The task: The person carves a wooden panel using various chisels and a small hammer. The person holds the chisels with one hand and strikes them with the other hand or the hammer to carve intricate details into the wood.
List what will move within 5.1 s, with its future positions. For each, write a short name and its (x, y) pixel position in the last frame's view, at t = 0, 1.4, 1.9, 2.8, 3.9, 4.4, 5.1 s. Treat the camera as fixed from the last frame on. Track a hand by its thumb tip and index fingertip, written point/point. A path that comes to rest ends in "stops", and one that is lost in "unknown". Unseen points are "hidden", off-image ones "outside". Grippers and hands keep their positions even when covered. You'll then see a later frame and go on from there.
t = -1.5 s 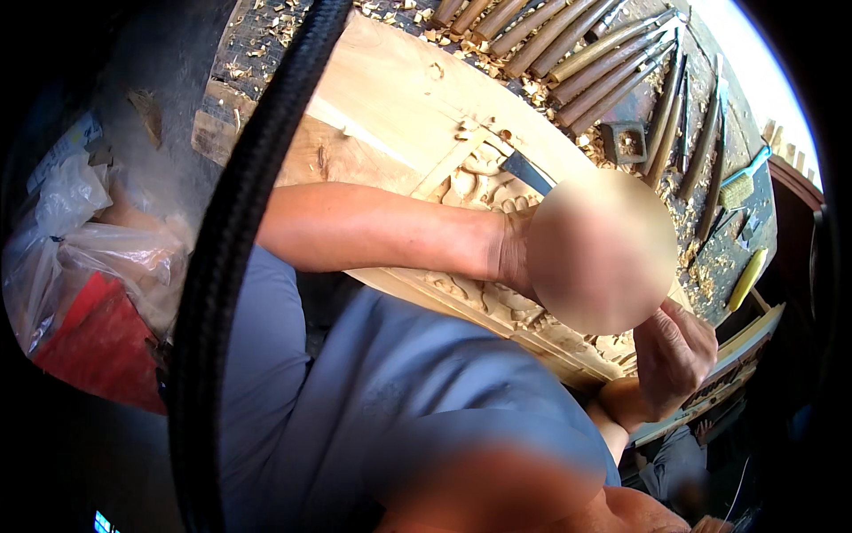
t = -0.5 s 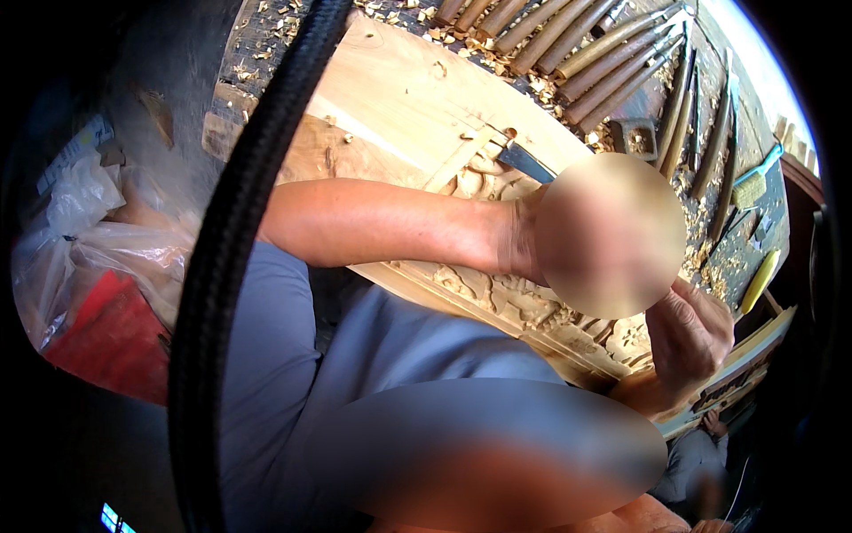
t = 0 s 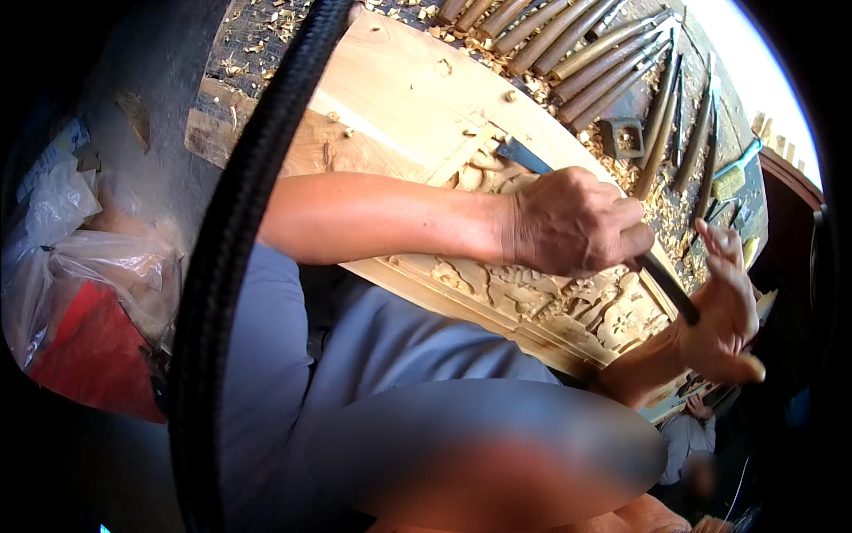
wide flat chisel with dark wooden handle: (535, 163) (542, 180) (542, 181) (547, 182) (543, 177) (536, 173) (547, 177)
left hand: (621, 240)/(620, 235) (611, 278)/(624, 266) (620, 272)/(660, 257) (615, 276)/(662, 272) (618, 271)/(636, 261) (613, 267)/(622, 255) (623, 270)/(672, 266)
right hand: (754, 393)/(721, 267) (612, 336)/(642, 289) (638, 301)/(648, 277) (642, 314)/(654, 284) (638, 299)/(650, 275) (632, 295)/(644, 273) (654, 302)/(663, 275)

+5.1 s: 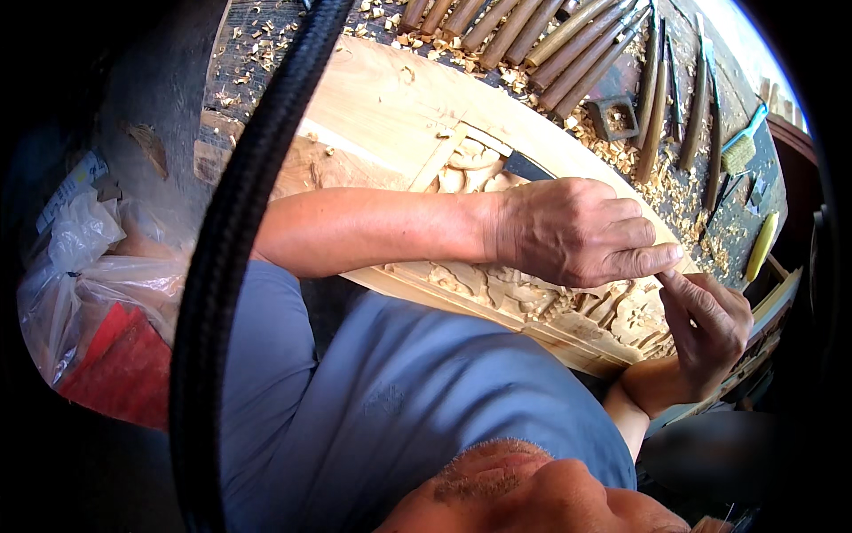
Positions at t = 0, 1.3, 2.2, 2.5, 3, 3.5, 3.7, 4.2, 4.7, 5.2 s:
wide flat chisel with dark wooden handle: (535, 171) (513, 156) (512, 158) (530, 169) (526, 166) (518, 161) (520, 164) (513, 157) (511, 154) (523, 165)
left hand: (626, 261)/(678, 252) (628, 249)/(630, 231) (629, 250)/(665, 229) (631, 270)/(680, 263) (634, 262)/(667, 249) (632, 258)/(650, 242) (638, 267)/(676, 255) (637, 256)/(633, 245) (630, 243)/(619, 233) (632, 264)/(663, 254)
right hand: (663, 293)/(668, 263) (638, 266)/(645, 238) (637, 266)/(649, 248) (652, 289)/(664, 272) (643, 280)/(656, 265) (641, 278)/(651, 261) (647, 277)/(660, 261) (633, 275)/(648, 260) (632, 263)/(644, 253) (641, 278)/(653, 262)

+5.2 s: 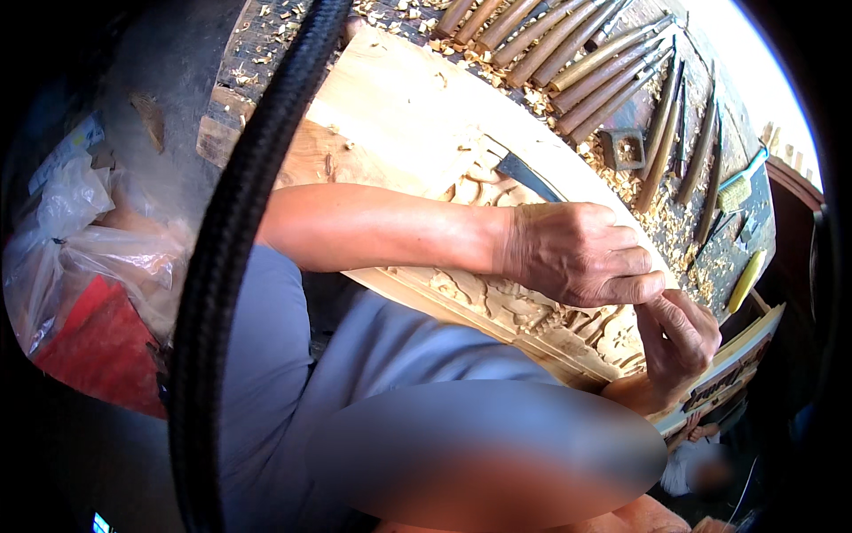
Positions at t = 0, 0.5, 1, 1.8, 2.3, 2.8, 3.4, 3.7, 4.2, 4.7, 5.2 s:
wide flat chisel with dark wooden handle: (534, 183) (536, 182) (524, 174) (527, 172) (523, 167) (522, 177) (519, 172) (513, 165) (667, 180) (703, 192) (692, 183)
left hand: (627, 287)/(657, 280) (631, 285)/(674, 277) (628, 270)/(647, 260) (638, 275)/(666, 262) (639, 263)/(653, 252) (634, 285)/(661, 277) (632, 278)/(659, 265) (633, 267)/(657, 248) (627, 333)/(650, 340) (555, 330)/(574, 325) (554, 316)/(577, 321)
right hand: (633, 300)/(646, 287) (642, 299)/(657, 282) (632, 287)/(647, 270) (639, 290)/(653, 274) (636, 278)/(652, 262) (636, 295)/(648, 281) (633, 292)/(648, 281) (625, 283)/(641, 271) (651, 295)/(673, 280) (672, 255)/(693, 246) (673, 231)/(694, 229)

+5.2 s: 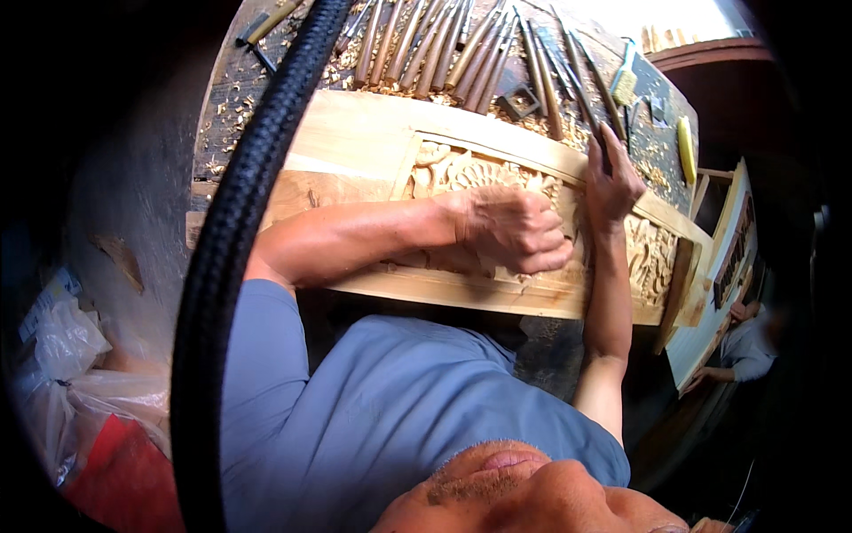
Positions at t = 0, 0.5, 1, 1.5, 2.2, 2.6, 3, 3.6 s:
wide flat chisel with dark wooden handle: (580, 96) (580, 101) (584, 137) (593, 82) (583, 73) (576, 67) (550, 161) (503, 178)
left hand: (543, 249)/(562, 239) (489, 268)/(501, 259) (379, 263)/(369, 234) (353, 267)/(348, 230) (329, 242)/(329, 227) (321, 260)/(319, 238) (387, 253)/(380, 238) (591, 213)/(600, 187)
right hand: (592, 139)/(604, 125) (589, 128)/(597, 116) (608, 168)/(615, 151) (581, 99)/(597, 95) (524, 23)/(507, 8) (626, 124)/(618, 92) (592, 202)/(588, 176) (617, 219)/(611, 194)

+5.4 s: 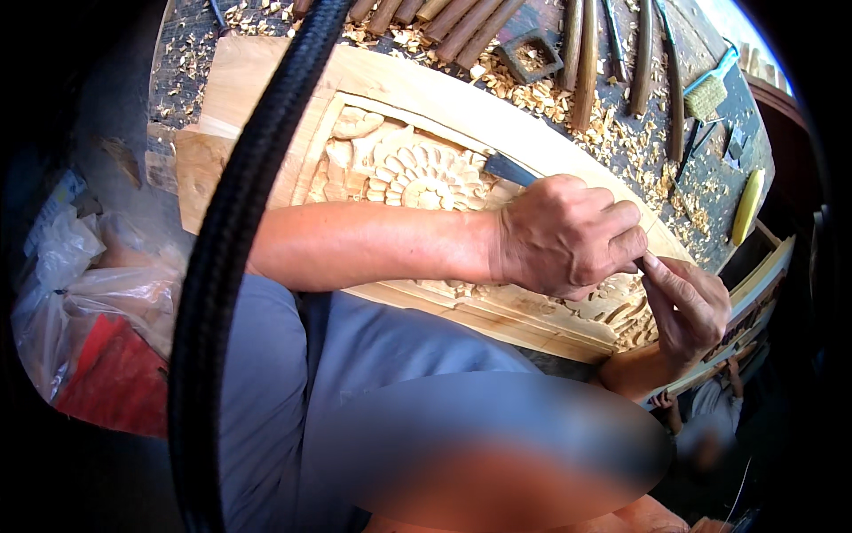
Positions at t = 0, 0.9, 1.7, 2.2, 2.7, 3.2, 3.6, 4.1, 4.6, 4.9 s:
wide flat chisel with dark wooden handle: (519, 173) (536, 183) (524, 176) (526, 177) (531, 180) (522, 176) (514, 171) (511, 173) (534, 183) (532, 180)
left hand: (621, 260)/(621, 241) (624, 292)/(672, 258) (633, 314)/(649, 248) (619, 326)/(659, 254) (615, 332)/(668, 263) (629, 312)/(645, 249) (632, 301)/(630, 248) (625, 304)/(648, 245) (611, 331)/(674, 274) (619, 330)/(676, 258)
right hand: (638, 275)/(649, 250) (649, 292)/(663, 270) (643, 280)/(654, 260) (640, 282)/(652, 264) (644, 290)/(658, 273) (637, 284)/(650, 263) (633, 282)/(645, 261) (631, 277)/(644, 259) (649, 297)/(662, 275) (651, 289)/(663, 267)

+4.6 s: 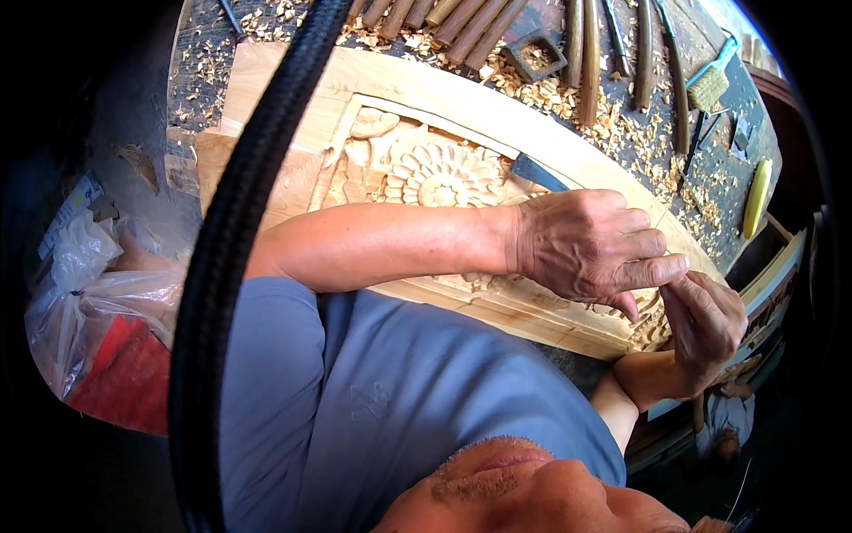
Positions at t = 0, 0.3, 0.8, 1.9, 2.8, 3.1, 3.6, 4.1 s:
wide flat chisel with dark wooden handle: (546, 179) (544, 176) (504, 158) (537, 169) (533, 168) (532, 168) (512, 160) (471, 138)
left hand: (624, 323)/(684, 263) (632, 322)/(685, 248) (647, 280)/(645, 210) (647, 299)/(682, 224) (641, 323)/(674, 228) (640, 321)/(671, 229) (649, 295)/(642, 220) (644, 236)/(602, 200)
right hand: (661, 288)/(672, 266) (663, 281)/(673, 257) (631, 255)/(644, 229) (666, 259)/(676, 237) (659, 263)/(669, 242) (657, 266)/(667, 246) (641, 253)/(652, 232) (612, 228)/(620, 218)

